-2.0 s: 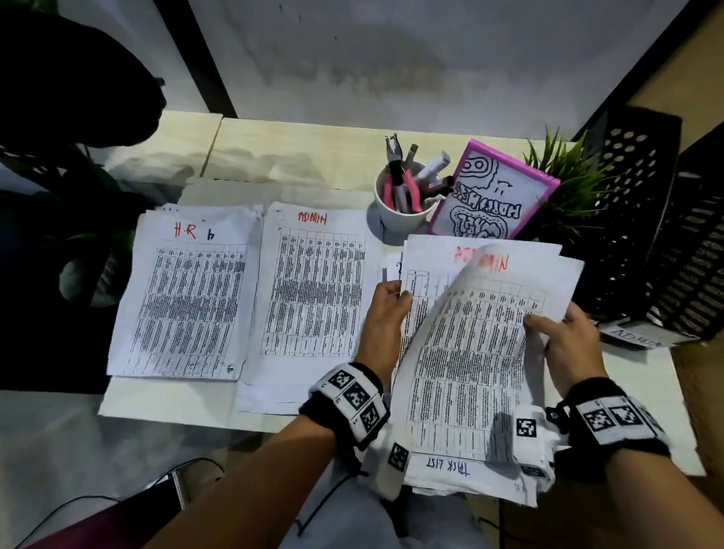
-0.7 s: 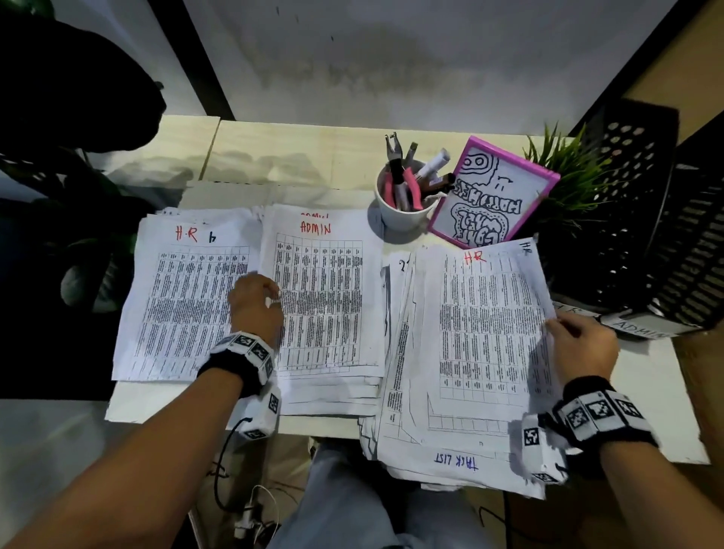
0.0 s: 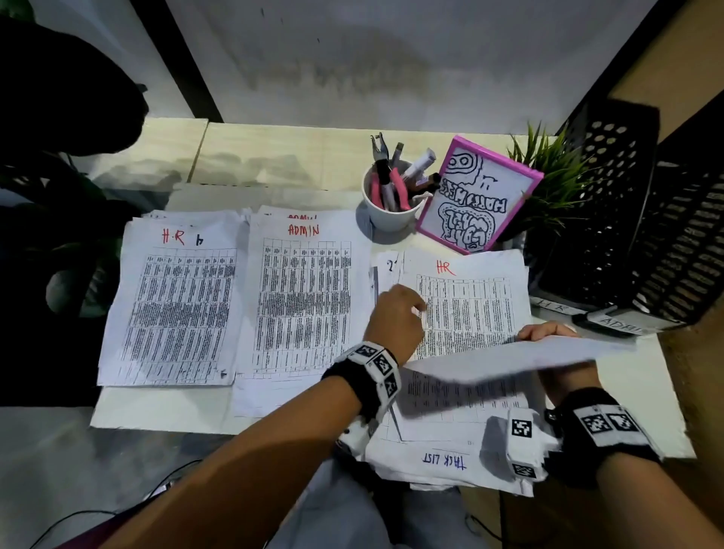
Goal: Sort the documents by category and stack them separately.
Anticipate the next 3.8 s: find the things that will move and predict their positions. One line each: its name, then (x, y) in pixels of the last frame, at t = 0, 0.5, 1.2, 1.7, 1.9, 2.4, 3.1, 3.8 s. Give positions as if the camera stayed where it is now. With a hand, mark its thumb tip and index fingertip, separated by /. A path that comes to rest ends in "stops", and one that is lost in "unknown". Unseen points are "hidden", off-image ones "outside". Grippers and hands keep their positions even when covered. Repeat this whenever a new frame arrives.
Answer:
sheets labeled HR in red with black corner mark: (486, 374) (484, 386) (477, 344) (453, 313) (352, 285) (168, 301) (177, 299) (177, 299)
sheets labeled ADMIN and TASK LIST: hidden hidden (460, 354) (460, 354) (460, 354) (460, 354) (452, 355) (484, 388)
left hand: (408, 318)/(421, 311) (400, 302)/(399, 305) (410, 319)/(422, 321) (376, 312)/(362, 301) (282, 289)/(286, 281) (77, 314)/(96, 286) (217, 255)/(228, 234) (415, 296)/(393, 288)
right hand: (529, 344)/(526, 339) (541, 354)/(536, 347) (521, 347)/(524, 316) (485, 314)/(489, 299) (479, 297)/(484, 295) (482, 327)/(525, 327) (500, 321)/(514, 326) (545, 354)/(539, 347)

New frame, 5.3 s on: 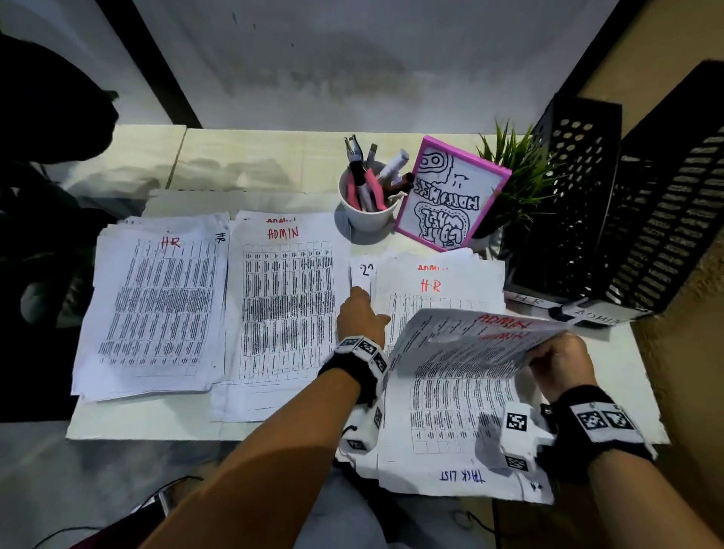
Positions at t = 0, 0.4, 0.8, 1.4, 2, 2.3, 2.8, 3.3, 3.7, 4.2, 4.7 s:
sheets labeled ADMIN and TASK LIST: (464, 379) (450, 368) (338, 315) (290, 305) (278, 295) stops
sheets labeled H-R in red: (436, 294) (436, 294) (436, 294) (436, 294) (428, 355) (448, 387) (439, 386) (438, 353) (372, 323) (140, 313) (162, 310)
left hand: (387, 316)/(369, 302) (381, 277)/(377, 277) (279, 299)/(276, 288) (249, 291)/(238, 288) (359, 276)/(365, 267) (392, 292)/(372, 284) (371, 281)/(377, 276) (394, 290)/(393, 286) (324, 296)/(294, 275) (91, 300)/(73, 299) (107, 316)/(105, 290)
right hand: (531, 347)/(532, 336) (509, 328)/(514, 315) (432, 267)/(432, 264) (484, 324)/(499, 327) (521, 357)/(510, 334) (521, 365)/(521, 359) (510, 354)/(508, 345) (493, 321)/(508, 298) (456, 293)/(460, 280) (462, 305)/(491, 305) (480, 329)/(497, 320)

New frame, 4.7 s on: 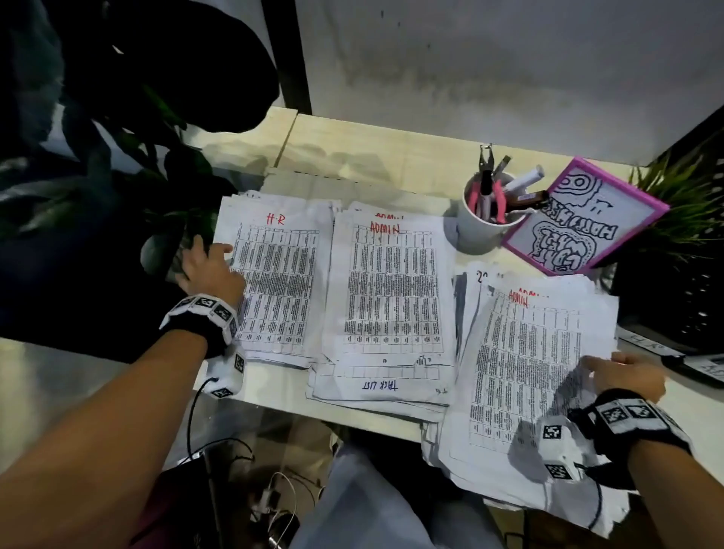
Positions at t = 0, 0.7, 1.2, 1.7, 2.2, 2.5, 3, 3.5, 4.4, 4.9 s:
sheets labeled ADMIN in red: (526, 379) (537, 370) (556, 384) (558, 405) (563, 400) (557, 388) (515, 316) (388, 299) (391, 293) (391, 293)
sheets labeled 22 H-R: hidden hidden hidden hidden (567, 306) (567, 306) (567, 306) (567, 306) (591, 358) (600, 390)
left hand: (228, 280)/(228, 255) (472, 302)/(475, 288) (474, 307)/(473, 303) (478, 320)/(467, 312) (508, 330)/(518, 315) (507, 360)/(528, 353) (453, 308)/(433, 279) (349, 285)/(337, 267) (465, 284)/(468, 275) (471, 292)/(471, 287)
right hand: (590, 363)/(608, 357) (625, 359)/(628, 350) (630, 391)/(642, 379) (630, 391)/(644, 379) (635, 390)/(643, 383) (628, 374)/(648, 342) (621, 305)/(616, 309) (569, 358)/(601, 365) (633, 375)/(645, 361) (629, 398)/(635, 384)

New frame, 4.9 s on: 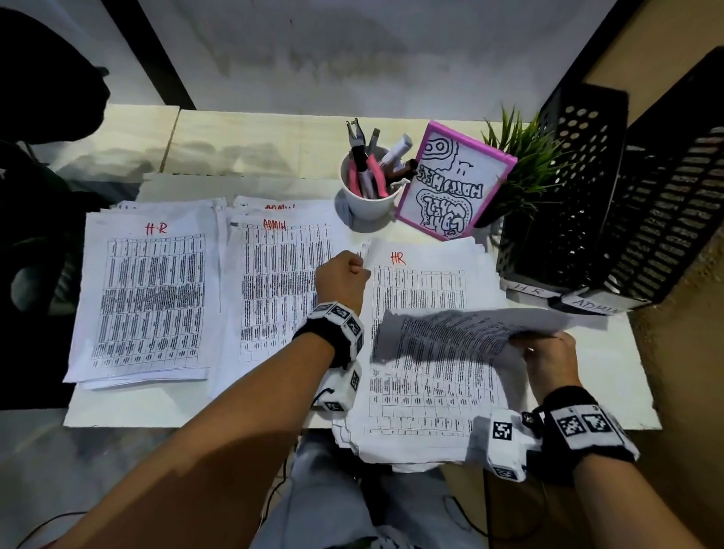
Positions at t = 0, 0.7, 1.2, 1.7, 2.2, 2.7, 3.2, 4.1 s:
sheets labeled 22 H-R: (458, 345) (454, 350) (428, 303) (157, 281) (160, 292) (150, 296) stops
sheets labeled ADMIN in red: hidden (424, 348) (424, 348) (424, 348) (424, 348) (433, 346) (449, 365) (445, 358)
left hand: (361, 270)/(362, 265) (408, 325)/(412, 325) (351, 297)/(351, 284) (81, 288)/(82, 290) (121, 282)/(74, 265) (367, 268)/(374, 262) (390, 277)/(369, 263) (410, 276)/(406, 284)
right hand: (511, 344)/(507, 331) (504, 336)/(504, 323) (484, 293)/(493, 289) (465, 309)/(495, 306) (483, 306)/(494, 306) (500, 306)/(505, 301) (522, 357)/(515, 342) (505, 323)/(512, 316)

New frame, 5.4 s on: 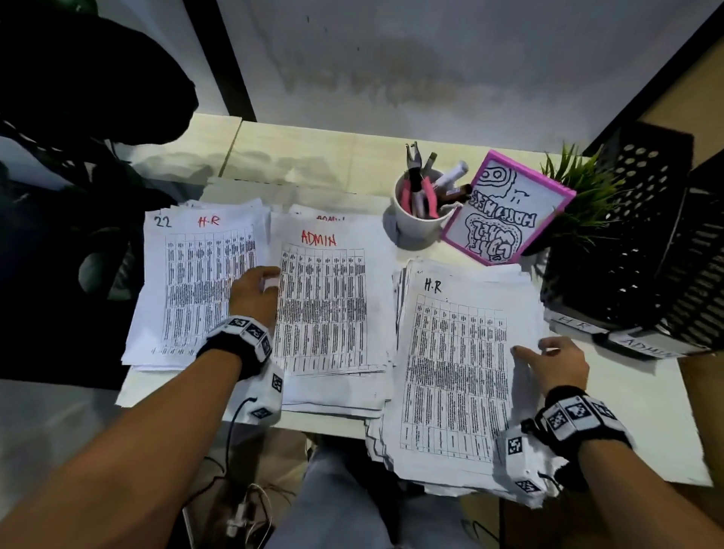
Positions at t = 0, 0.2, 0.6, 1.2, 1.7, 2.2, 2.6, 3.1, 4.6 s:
sheets labeled H.R in black: (462, 374) (462, 374) (479, 371) (500, 391) (504, 371) (491, 333) (297, 273) (206, 306) (202, 309)
sheets labeled ADMIN in black: hidden hidden hidden hidden (467, 355) (467, 355) (467, 355) (467, 355) (489, 388)
left hand: (272, 286)/(279, 271) (278, 286)/(294, 285) (393, 282)/(406, 276) (412, 295)/(401, 281) (440, 302)/(446, 308) (465, 333)/(424, 292) (235, 264)/(220, 262) (156, 296)/(161, 292) (410, 288)/(412, 288)
right hand: (519, 346)/(539, 344) (524, 348)/(536, 349) (549, 348)/(547, 331) (574, 379)/(580, 368) (566, 335)/(569, 348) (541, 327)/(555, 307) (506, 331)/(530, 331) (500, 351)/(539, 345) (556, 377)/(559, 370)

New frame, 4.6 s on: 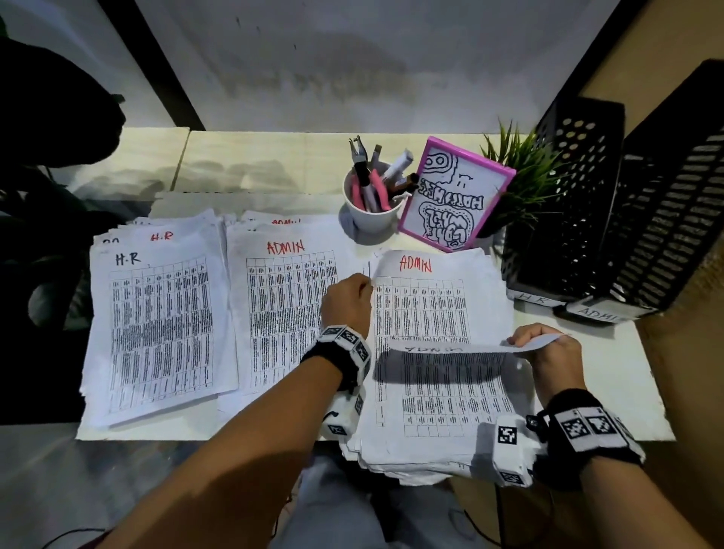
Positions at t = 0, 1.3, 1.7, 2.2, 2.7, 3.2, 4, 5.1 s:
sheets labeled ADMIN in black: (452, 374) (418, 321) (290, 294) stops
sheets labeled HR with circled number: hidden hidden (430, 355) (451, 348) (464, 356) (467, 375) (466, 344) (260, 287)
left hand: (368, 284)/(371, 283) (367, 322)/(349, 322) (240, 311)/(238, 293) (258, 306)/(264, 290) (377, 294)/(380, 301) (410, 314)/(373, 291) (398, 291)/(404, 298) (178, 304)/(181, 281)
right hand: (516, 354)/(516, 347) (508, 285)/(507, 293) (468, 335)/(504, 326) (509, 319)/(513, 319) (518, 329)/(523, 327) (524, 355)/(521, 343) (536, 342)/(533, 331) (463, 304)/(475, 293)

